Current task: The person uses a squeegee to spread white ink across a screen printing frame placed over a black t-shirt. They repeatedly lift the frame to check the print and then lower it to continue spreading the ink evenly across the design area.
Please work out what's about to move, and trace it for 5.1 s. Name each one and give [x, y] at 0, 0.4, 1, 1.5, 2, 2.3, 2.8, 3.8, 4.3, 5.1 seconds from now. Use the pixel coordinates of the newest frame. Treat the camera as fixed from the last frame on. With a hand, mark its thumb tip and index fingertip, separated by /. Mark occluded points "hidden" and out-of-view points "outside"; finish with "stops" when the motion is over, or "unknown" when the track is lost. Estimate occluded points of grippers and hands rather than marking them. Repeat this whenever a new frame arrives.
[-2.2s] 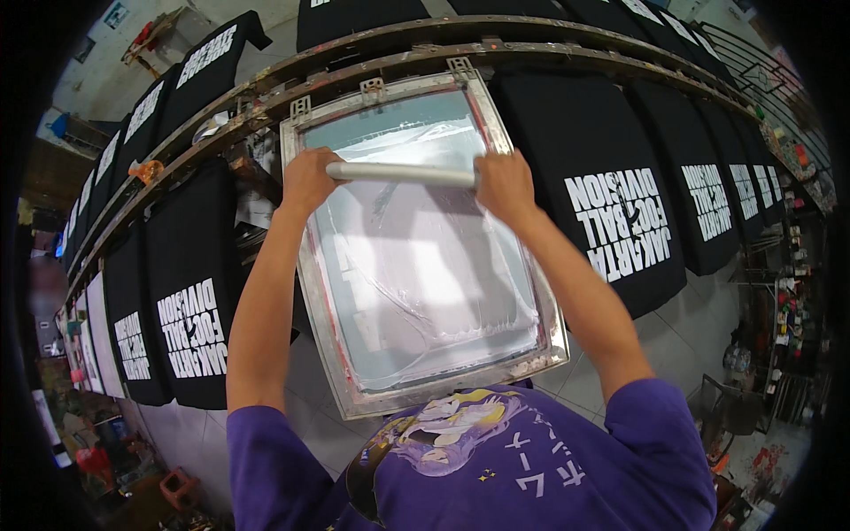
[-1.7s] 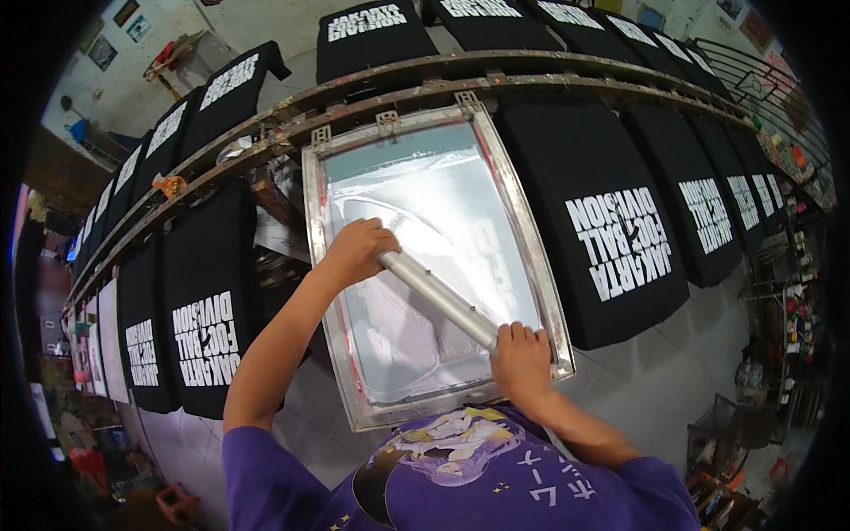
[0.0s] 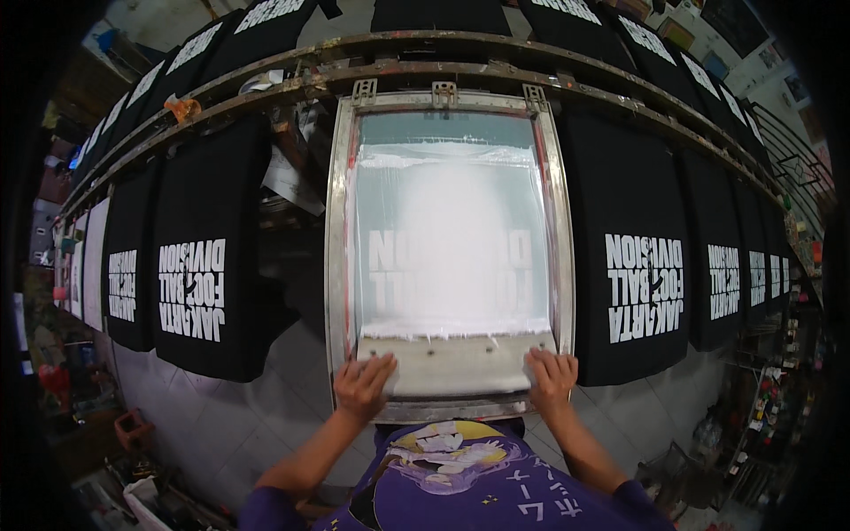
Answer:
metal-handled squeegee: [457, 366] [451, 169] [458, 400] [456, 375] [445, 154] [450, 237] [458, 386] [456, 389] [453, 290] [454, 412]
left hand: [380, 375]/[391, 360] [383, 176]/[374, 159] [384, 414]/[395, 397] [382, 383]/[392, 371] [386, 171]/[371, 150] [377, 251]/[377, 231] [380, 402]/[392, 382] [377, 397]/[385, 381] [382, 299]/[386, 284] [383, 426]/[392, 408]
right hand: [535, 366]/[531, 356] [530, 174]/[529, 167] [533, 400]/[530, 394] [531, 375]/[529, 365] [525, 169]/[522, 153] [536, 244]/[530, 238] [541, 390]/[535, 380] [546, 386]/[537, 377] [535, 295]/[529, 282] [530, 412]/[525, 402]

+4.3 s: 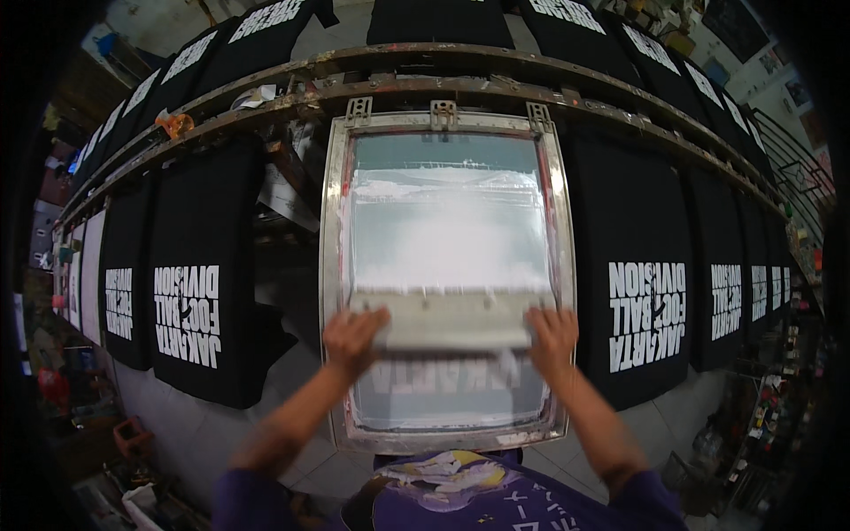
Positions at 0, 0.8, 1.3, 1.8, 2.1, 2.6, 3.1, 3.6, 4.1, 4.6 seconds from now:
metal-handled squeegee: [453, 323] [452, 443] [449, 221] [453, 427] [450, 428] [452, 215] [451, 429] [449, 420] [452, 424] [465, 438]
metal screen printing frame: [446, 272] [446, 272] [446, 272] [446, 272] [446, 272] [446, 272] [446, 272] [451, 277] [453, 276] [471, 276]
left hand: [379, 331]/[384, 316] [381, 455]/[390, 439] [378, 248]/[367, 221] [368, 436]/[386, 421] [380, 438]/[391, 424] [381, 230]/[369, 198] [377, 445]/[388, 433] [333, 408]/[331, 403] [332, 403]/[336, 400] [353, 399]/[350, 391]
right hand: [536, 327]/[530, 314] [527, 441]/[522, 433] [536, 250]/[535, 224] [537, 423]/[531, 414] [525, 426]/[522, 418] [533, 236]/[534, 206] [526, 438]/[519, 425] [563, 402]/[578, 384] [574, 362]/[580, 352] [604, 362]/[590, 359]

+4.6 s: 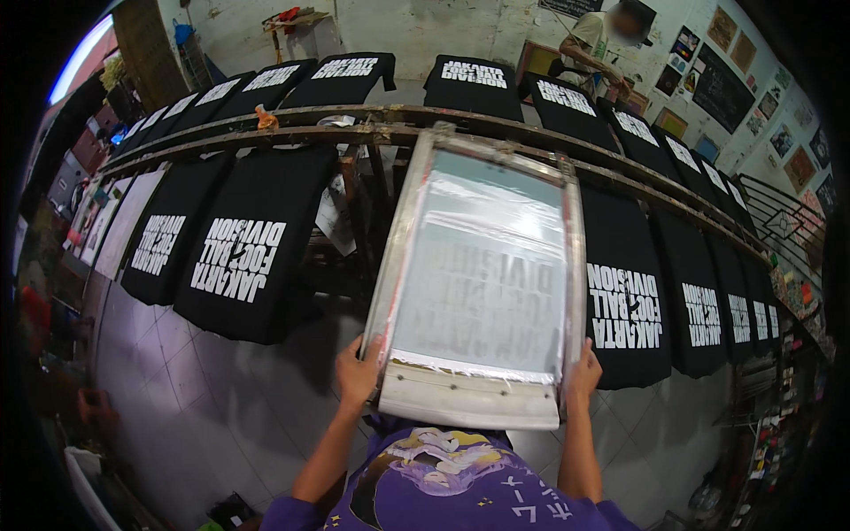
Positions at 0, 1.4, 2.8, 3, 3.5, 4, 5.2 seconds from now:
metal-handled squeegee: [470, 400] [619, 474] [623, 385] [616, 388] [628, 380] [622, 357] [637, 323]
metal screen printing frame: [482, 272] [659, 374] [612, 292] [606, 293] [612, 290] [619, 288] [619, 288]
left hand: [382, 338]/[376, 340] [601, 414]/[585, 407] [549, 351]/[536, 352] [540, 352]/[524, 354] [561, 355]/[554, 350] [617, 366]/[614, 351] [667, 372]/[666, 354]
right hand: [589, 342]/[577, 349] [693, 451]/[678, 455] [678, 333]/[670, 339] [674, 335]/[665, 341] [656, 377]/[660, 359] [654, 355]/[654, 351] [678, 338]/[679, 332]

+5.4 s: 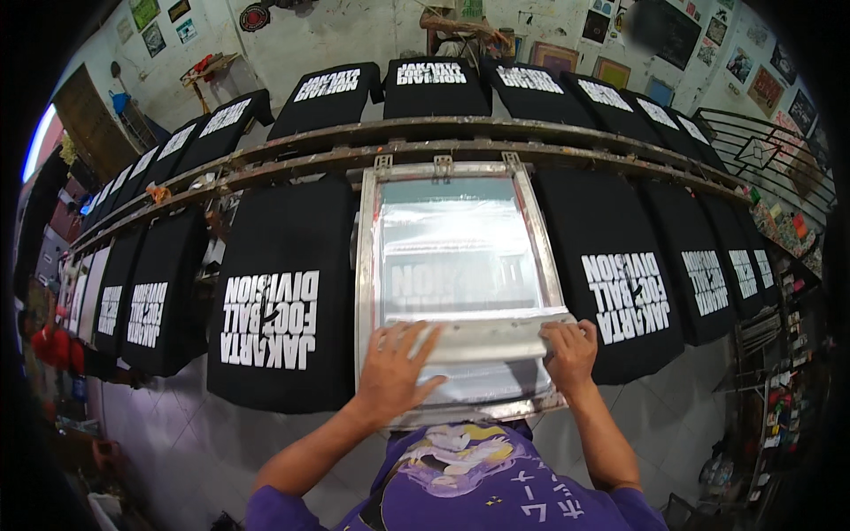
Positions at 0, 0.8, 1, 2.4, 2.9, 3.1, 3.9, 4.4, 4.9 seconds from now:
metal-handled squeegee: [475, 339] [449, 248] [464, 332] [470, 413] [459, 269] [453, 228] [468, 403] [454, 274] [469, 415]
left hand: [438, 375]/[441, 340] [395, 258]/[400, 245] [399, 348]/[408, 325] [402, 433]/[412, 409] [401, 283]/[402, 265] [399, 234]/[397, 220] [397, 422]/[409, 399] [402, 285]/[400, 269] [398, 433]/[407, 412]
right hand: [551, 338]/[545, 334] [513, 244]/[506, 242] [529, 332]/[524, 322] [544, 409]/[535, 399] [518, 275]/[515, 260] [512, 233]/[514, 219] [541, 397]/[533, 390] [514, 283]/[515, 264] [544, 410]/[535, 400]

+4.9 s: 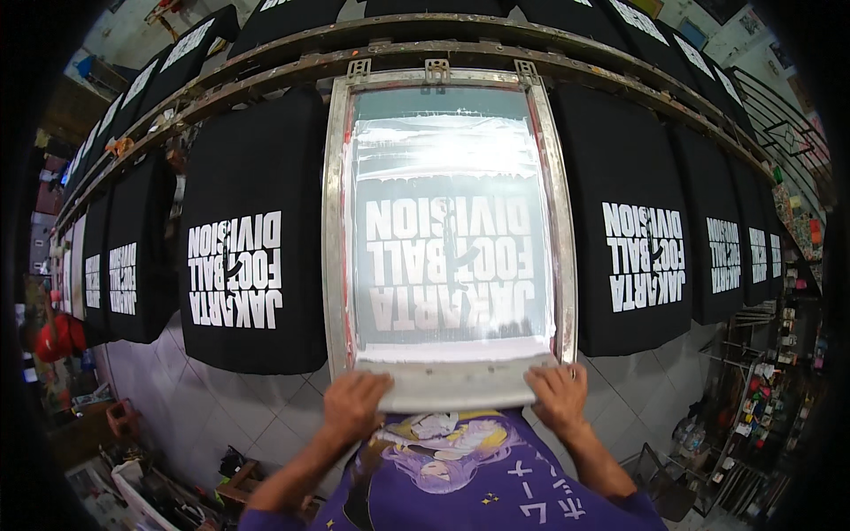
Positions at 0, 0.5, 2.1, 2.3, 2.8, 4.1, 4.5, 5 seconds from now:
metal-handled squeegee: [456, 385] [451, 273] [460, 368] [462, 369] [468, 390] [633, 426] [634, 376] [636, 347]
metal screen printing frame: [449, 226] [449, 226] [440, 225] [448, 230] [475, 229] [669, 314] [629, 253] [616, 226]
left hand: [378, 400]/[387, 380] [380, 291]/[385, 271] [338, 358]/[338, 360] [327, 330]/[330, 336] [342, 327]/[337, 318] [618, 373]/[599, 357] [576, 337]/[554, 327] [563, 313]/[543, 307]
right hand: [539, 384]/[531, 373] [524, 279]/[523, 264] [581, 322]/[581, 317] [594, 298]/[579, 301] [613, 307]/[591, 307] [707, 391]/[692, 389] [709, 307]/[694, 310] [700, 270]/[686, 279]

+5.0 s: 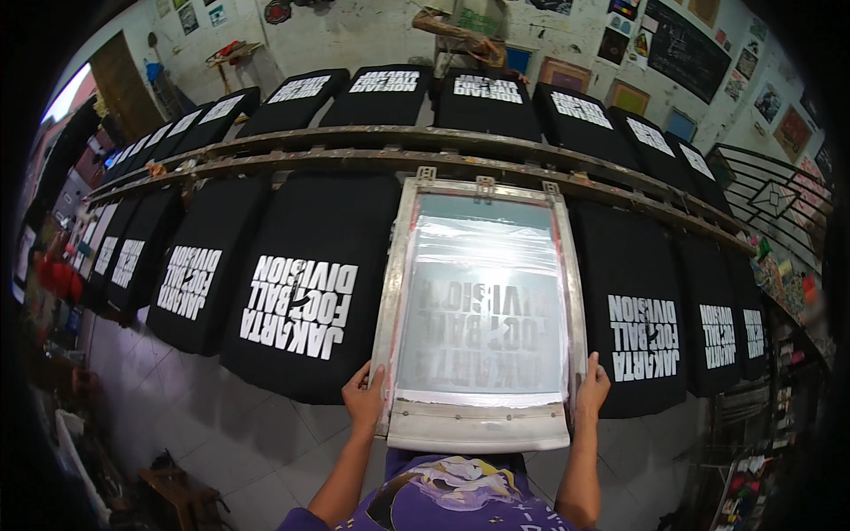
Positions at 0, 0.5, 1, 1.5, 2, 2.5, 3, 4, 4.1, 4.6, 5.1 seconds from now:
metal-handled squeegee: [478, 427] [479, 425] [477, 420] [477, 417] [482, 402] [488, 408] [500, 226] [487, 417] [485, 431] [500, 259] [488, 385]
left hand: [381, 368]/[372, 361] [386, 362]/[376, 354] [383, 356]/[372, 349] [371, 365]/[368, 355] [420, 409]/[427, 379] [413, 414]/[429, 396] [443, 224]/[449, 216] [422, 423]/[433, 405] [422, 434]/[431, 417] [448, 267]/[440, 252] [419, 388]/[431, 368]
right hand: [594, 355]/[581, 368] [592, 359]/[582, 368] [581, 363]/[583, 362] [530, 434]/[533, 426] [543, 403]/[542, 396] [552, 411]/[551, 405] [556, 239]/[554, 233] [558, 423]/[553, 418] [552, 431]/[549, 425] [553, 283]/[556, 265] [552, 387]/[552, 382]

